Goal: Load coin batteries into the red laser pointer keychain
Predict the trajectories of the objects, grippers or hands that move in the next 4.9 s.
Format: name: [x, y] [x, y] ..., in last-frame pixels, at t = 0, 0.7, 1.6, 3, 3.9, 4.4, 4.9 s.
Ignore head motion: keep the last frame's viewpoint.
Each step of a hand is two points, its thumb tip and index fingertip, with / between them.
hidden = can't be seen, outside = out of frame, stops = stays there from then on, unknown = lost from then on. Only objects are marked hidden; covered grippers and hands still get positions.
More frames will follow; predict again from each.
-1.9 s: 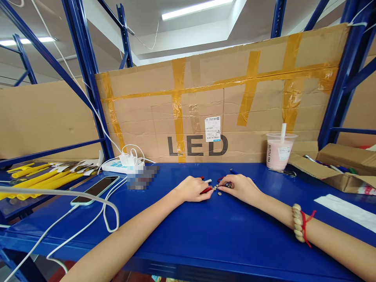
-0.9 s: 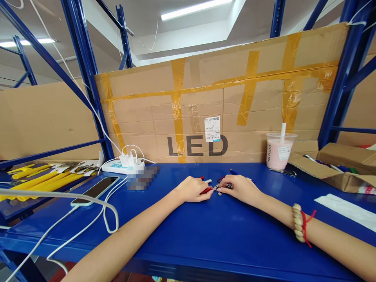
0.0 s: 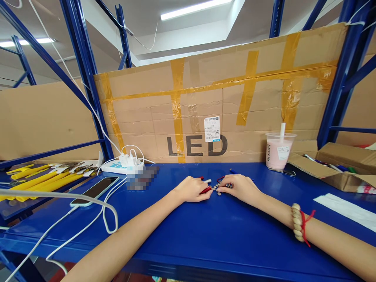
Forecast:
red laser pointer body: [207, 190] [209, 183] [210, 184] [214, 187] [212, 182] [214, 187] [213, 188]
left hand: [212, 191]/[202, 192] [211, 186]/[207, 184] [213, 185]/[210, 181] [213, 187]/[216, 183] [210, 183]/[213, 181] [215, 188]/[215, 184] [215, 189]/[213, 187]
right hand: [218, 187]/[219, 191] [216, 180]/[213, 183] [214, 184]/[215, 186] [213, 186]/[218, 195] [213, 184]/[217, 184] [219, 182]/[219, 188] [214, 186]/[219, 192]

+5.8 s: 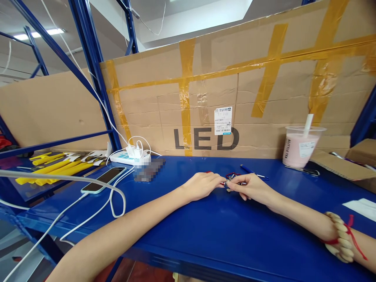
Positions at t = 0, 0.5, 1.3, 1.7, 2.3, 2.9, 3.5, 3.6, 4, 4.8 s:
left hand: [224, 186]/[224, 181] [224, 185]/[226, 180] [218, 181]/[222, 179] [217, 180]/[221, 178] [218, 181]/[221, 180] [219, 182]/[222, 180] [220, 181]/[223, 179] [220, 182]/[222, 180] [223, 187]/[221, 184] [223, 184]/[225, 182]
right hand: [222, 184]/[227, 192] [222, 184]/[228, 192] [223, 180]/[226, 181] [225, 182]/[224, 178] [225, 181]/[224, 179] [225, 181]/[225, 179] [226, 181]/[225, 180] [227, 181]/[225, 181] [228, 180]/[228, 185] [224, 183]/[228, 190]

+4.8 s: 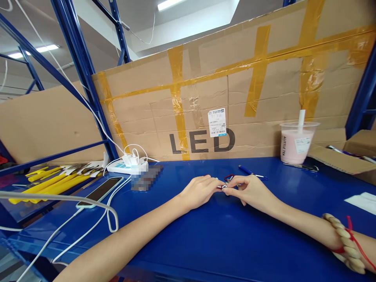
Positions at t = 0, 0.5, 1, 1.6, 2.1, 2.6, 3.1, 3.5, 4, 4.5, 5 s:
red laser pointer body: [220, 187] [219, 183] [220, 183] [222, 192] [222, 191] [221, 187] [218, 178] [220, 183] [219, 188] [219, 189] [220, 186]
left hand: [221, 188]/[223, 186] [218, 184]/[220, 181] [219, 186]/[221, 182] [221, 193]/[223, 190] [220, 192]/[224, 186] [219, 187]/[224, 182] [215, 179]/[220, 177] [217, 183]/[222, 182] [219, 188]/[220, 188] [221, 189]/[216, 192] [220, 187]/[225, 186]
right hand: [221, 188]/[226, 194] [221, 186]/[224, 183] [223, 185]/[225, 187] [224, 191]/[228, 194] [222, 190]/[229, 195] [220, 186]/[231, 195] [225, 182]/[224, 176] [226, 183]/[225, 184] [227, 185]/[227, 190] [223, 187]/[226, 192] [221, 187]/[228, 197]

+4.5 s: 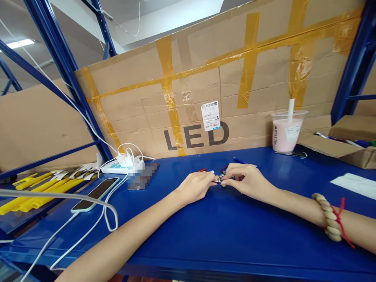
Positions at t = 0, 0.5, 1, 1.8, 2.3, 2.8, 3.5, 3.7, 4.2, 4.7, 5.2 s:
red laser pointer body: [216, 182] [217, 179] [214, 174] [216, 180] [215, 175] [215, 178] [217, 179] stops
left hand: [217, 181]/[213, 185] [217, 180]/[222, 179] [212, 175]/[217, 174] [218, 182]/[219, 180] [216, 179]/[219, 173] [218, 180]/[219, 178] stops
right hand: [219, 179]/[223, 184] [217, 179]/[225, 188] [221, 176]/[221, 174] [219, 179]/[223, 182] [219, 175]/[221, 179] [221, 176]/[223, 179] [222, 180]/[225, 182] stops

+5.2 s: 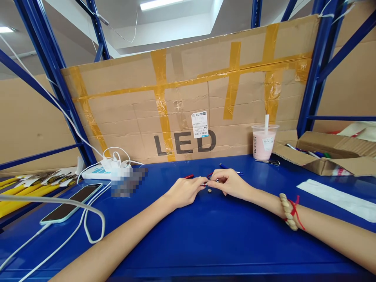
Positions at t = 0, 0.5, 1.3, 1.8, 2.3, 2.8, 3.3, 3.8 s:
red laser pointer body: [205, 184] [203, 181] [202, 183] [203, 183] [203, 182] [205, 192] [204, 186] [201, 181]
left hand: [202, 185]/[205, 183] [201, 183]/[204, 181] [204, 186]/[205, 182] [204, 186]/[206, 181] [202, 184]/[205, 183] [205, 192]/[205, 191] [202, 187]/[208, 180] [200, 181]/[203, 180]
right hand: [206, 183]/[209, 188] [206, 182]/[207, 181] [205, 184]/[207, 182] [204, 183]/[210, 183] [204, 181]/[210, 184] [205, 193]/[211, 197] [202, 183]/[213, 197] [205, 180]/[207, 179]

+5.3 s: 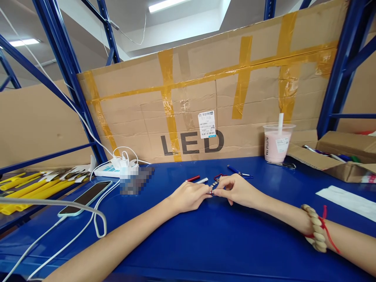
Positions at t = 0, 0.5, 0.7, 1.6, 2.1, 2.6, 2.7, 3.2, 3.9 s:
red laser pointer body: [209, 193] [208, 189] [206, 184] stops
red end cap with keychain: [219, 177] [221, 179] [222, 179] [216, 184] [218, 182] [218, 182] [218, 182] stops
left hand: [211, 194]/[206, 197] [211, 191]/[210, 190] [208, 186]/[209, 183] [209, 189]/[210, 184] stops
right hand: [208, 192]/[217, 199] [211, 182]/[215, 187] [218, 175]/[220, 179] [216, 182]/[213, 185] [218, 178]/[215, 180] [217, 177]/[216, 177] [217, 176]/[216, 178] [213, 182]/[218, 186] [214, 180]/[218, 184]

